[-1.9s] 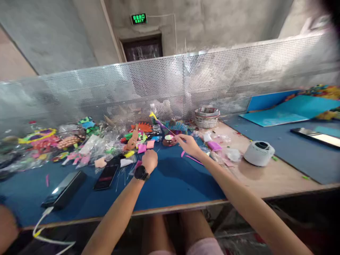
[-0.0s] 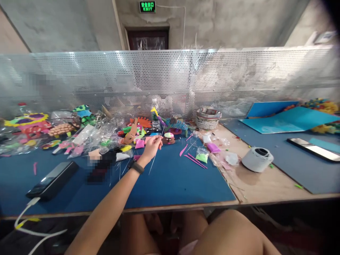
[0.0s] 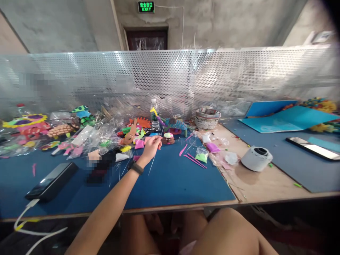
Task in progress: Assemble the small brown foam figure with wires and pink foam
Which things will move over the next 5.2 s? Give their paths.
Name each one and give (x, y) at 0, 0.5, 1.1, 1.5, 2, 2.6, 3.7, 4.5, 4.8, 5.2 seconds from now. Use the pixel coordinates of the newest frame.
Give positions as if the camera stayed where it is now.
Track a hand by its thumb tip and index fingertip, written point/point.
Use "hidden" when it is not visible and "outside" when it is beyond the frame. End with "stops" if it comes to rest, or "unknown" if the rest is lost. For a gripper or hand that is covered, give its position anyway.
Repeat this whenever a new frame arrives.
thin silver wire: (156, 152) (169, 148) (163, 149) (166, 150) (168, 154) (160, 149) (161, 157) (167, 160) (169, 160) (163, 160)
thin silver wire: hidden hidden (176, 143) (170, 151) (172, 153) (171, 147) (171, 157) (170, 161) (172, 161) (168, 162)
left hand: (162, 138)/(162, 140) (177, 138)/(177, 139) (162, 134)/(162, 138) (169, 141)/(167, 143) (170, 144)/(169, 144) (168, 142)/(168, 145) (163, 141)/(165, 143) (167, 142)/(168, 144) (168, 145)/(168, 142) (167, 148)/(163, 137)

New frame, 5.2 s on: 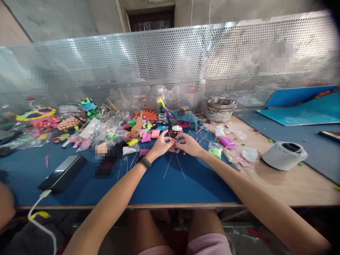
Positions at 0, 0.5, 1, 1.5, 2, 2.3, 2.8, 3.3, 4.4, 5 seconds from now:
thin silver wire: (172, 154) (176, 157) (175, 158) (174, 158) (174, 158) (174, 158) (174, 158) (174, 157) (171, 158) (174, 163)
thin silver wire: (177, 156) (179, 151) (178, 151) (179, 151) (181, 153) (187, 150) (188, 147) (185, 148) (175, 160) (176, 165)
left hand: (176, 142)/(171, 130) (176, 142)/(171, 128) (177, 142)/(174, 131) (177, 142)/(174, 131) (177, 143)/(175, 131) (177, 142)/(174, 132) (177, 142)/(174, 133) (175, 140)/(174, 133) (174, 135)/(174, 135) (178, 137)/(178, 136)
right hand: (174, 144)/(176, 139) (179, 141)/(177, 132) (180, 140)/(178, 131) (180, 140)/(178, 131) (180, 141)/(179, 132) (184, 138)/(184, 131) (185, 138)/(180, 129) (184, 138)/(181, 130) (170, 144)/(174, 148) (178, 133)/(178, 138)

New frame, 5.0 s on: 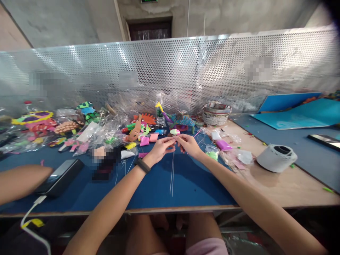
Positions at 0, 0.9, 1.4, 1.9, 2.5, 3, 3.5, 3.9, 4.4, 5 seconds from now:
thin silver wire: (172, 166) (171, 168) (171, 167) (170, 167) (169, 168) (169, 169) (169, 168) (169, 168) (171, 158) (161, 140)
thin silver wire: (174, 168) (172, 168) (172, 168) (171, 168) (171, 168) (170, 169) (170, 169) (170, 169) (173, 159) (163, 142)
left hand: (175, 141)/(176, 140) (178, 143)/(178, 143) (177, 143)/(177, 142) (178, 144)/(178, 144) (178, 143)/(178, 144) (179, 144)/(178, 144) (178, 144)/(178, 144) (178, 144)/(178, 145) (172, 135)/(172, 135) (159, 124)/(157, 123)
right hand: (176, 136)/(176, 141) (177, 137)/(178, 141) (177, 139)/(178, 143) (178, 139)/(179, 143) (177, 139)/(178, 141) (177, 140)/(178, 135) (177, 139)/(177, 135) (177, 138)/(177, 135) (175, 137)/(174, 136) (167, 153)/(168, 155)

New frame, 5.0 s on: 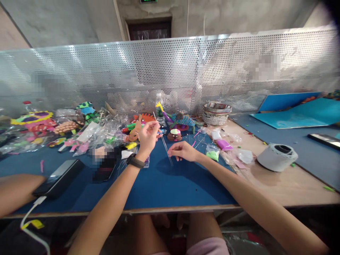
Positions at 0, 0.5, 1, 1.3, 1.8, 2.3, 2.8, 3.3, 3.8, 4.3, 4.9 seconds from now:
thin silver wire: (162, 140) (163, 140) (164, 140) (165, 140) (166, 140) (165, 140) (166, 148) (167, 147) (165, 157) (166, 165) (167, 168)
thin silver wire: (164, 142) (164, 141) (165, 141) (166, 141) (167, 141) (166, 141) (167, 150) (169, 149) (181, 151) (186, 144) (188, 143)
left hand: (159, 124)/(158, 123) (160, 124)/(159, 124) (163, 124)/(162, 124) (164, 126)/(163, 127) (166, 129)/(165, 129) (166, 128)/(165, 130) (163, 129)/(162, 130) (161, 130)/(160, 132) (166, 135)/(164, 136) (173, 142)/(172, 142) (176, 144)/(174, 144)
right hand: (168, 153)/(168, 155) (167, 157)/(167, 159) (166, 153)/(166, 154) (167, 151)/(167, 151) (168, 150)/(167, 150) (167, 154)/(168, 155) (167, 159)/(168, 160) (170, 155)/(170, 155) (175, 150)/(174, 149) (177, 143)/(174, 140) (177, 143)/(174, 136)

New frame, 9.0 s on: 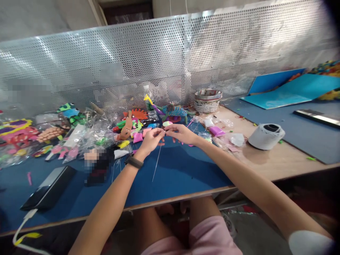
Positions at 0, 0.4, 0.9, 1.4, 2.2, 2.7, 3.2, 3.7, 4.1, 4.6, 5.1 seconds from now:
right hand: (168, 133)/(164, 131) (167, 133)/(165, 133) (167, 130)/(167, 135) (167, 134)/(171, 135) (167, 132)/(164, 132) (168, 132)/(162, 131) (167, 131)/(170, 138) (168, 138)/(173, 140) (171, 139)/(176, 139) (171, 140)/(176, 141) (171, 135)/(173, 136)

